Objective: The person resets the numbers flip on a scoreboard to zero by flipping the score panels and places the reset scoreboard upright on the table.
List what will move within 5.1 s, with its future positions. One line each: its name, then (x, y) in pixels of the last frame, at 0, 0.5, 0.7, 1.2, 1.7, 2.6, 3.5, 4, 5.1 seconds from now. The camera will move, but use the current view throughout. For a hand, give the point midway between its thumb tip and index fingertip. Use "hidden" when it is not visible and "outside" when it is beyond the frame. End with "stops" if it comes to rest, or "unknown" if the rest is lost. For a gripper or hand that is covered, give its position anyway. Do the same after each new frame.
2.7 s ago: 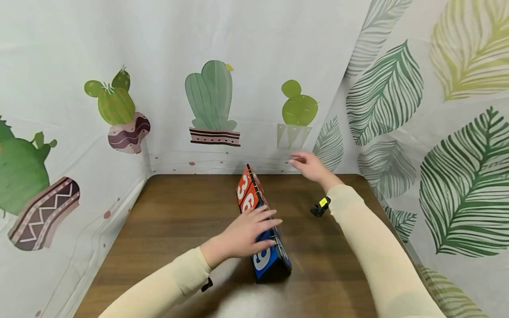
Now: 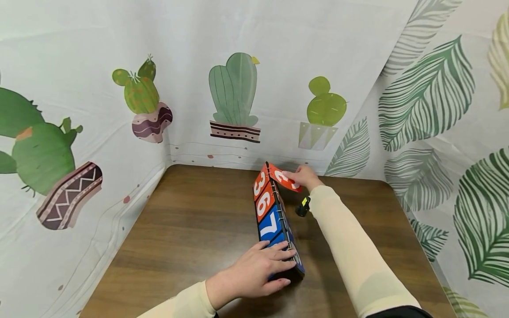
red number card (3/2): (285, 178) (284, 181) (283, 180) (281, 182) (280, 182) (284, 161) (259, 160) (244, 168) (261, 186)
right hand: (284, 175) (287, 179) (286, 180) (287, 180) (286, 182) (286, 149) (248, 156) (246, 175) (260, 186)

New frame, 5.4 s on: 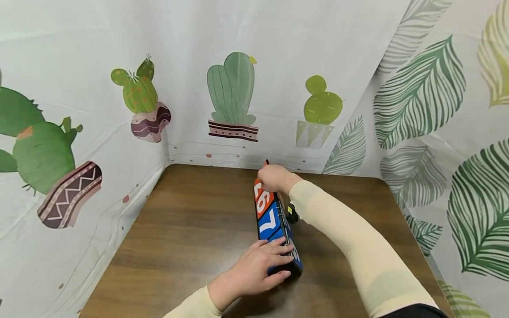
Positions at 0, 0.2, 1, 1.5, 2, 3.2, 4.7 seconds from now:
right hand: (258, 186) (258, 186) (275, 165) (271, 171) (267, 171) (283, 181) (285, 174)

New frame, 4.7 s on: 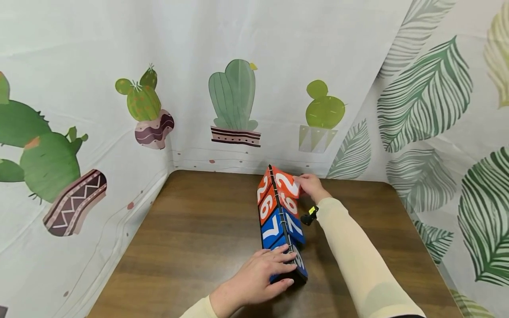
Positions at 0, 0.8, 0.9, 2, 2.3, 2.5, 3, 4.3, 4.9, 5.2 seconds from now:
red number card (2/1): (286, 184) (290, 175) (291, 174) (280, 158) (276, 155) (268, 156) (250, 172) (259, 190) stops
right hand: (288, 179) (297, 168) (297, 166) (275, 152) (266, 160) (262, 163) (255, 176) (261, 185) stops

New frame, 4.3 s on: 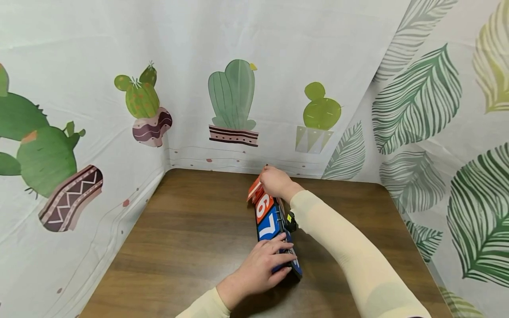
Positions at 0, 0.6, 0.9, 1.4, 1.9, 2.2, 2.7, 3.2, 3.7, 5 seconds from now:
red number card (1/0): hidden hidden hidden hidden hidden hidden hidden (275, 183) (275, 183) (287, 173)
right hand: (258, 184) (260, 187) (260, 187) (258, 185) (264, 170) (272, 168) (268, 172) (265, 172) (268, 172) (294, 164)

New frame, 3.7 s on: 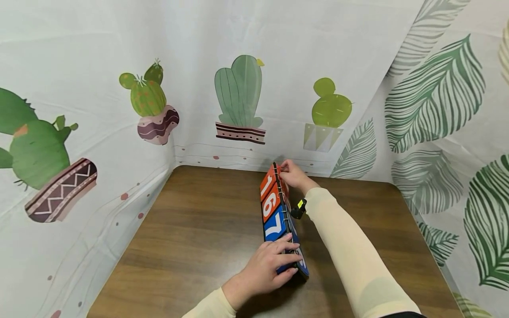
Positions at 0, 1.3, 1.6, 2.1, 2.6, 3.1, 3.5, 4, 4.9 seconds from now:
red number card (1/0): (282, 182) (295, 171) (291, 161) (279, 157) (255, 162) (254, 178) (258, 185) (262, 187) (264, 187)
right hand: (275, 171) (301, 162) (297, 148) (275, 147) (255, 167) (258, 179) (260, 183) (262, 183) (265, 189)

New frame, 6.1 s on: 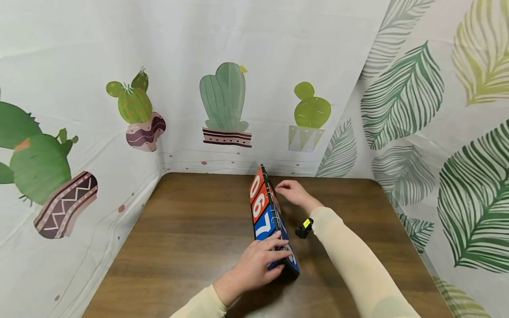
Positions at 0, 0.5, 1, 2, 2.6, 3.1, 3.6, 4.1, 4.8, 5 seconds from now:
red number card (6): hidden hidden (277, 201) (283, 202) (283, 201) (281, 203) (282, 203) (278, 201) (284, 193) (287, 190)
right hand: (270, 189) (268, 191) (268, 191) (280, 199) (280, 197) (284, 201) (283, 202) (278, 196) (284, 186) (290, 180)

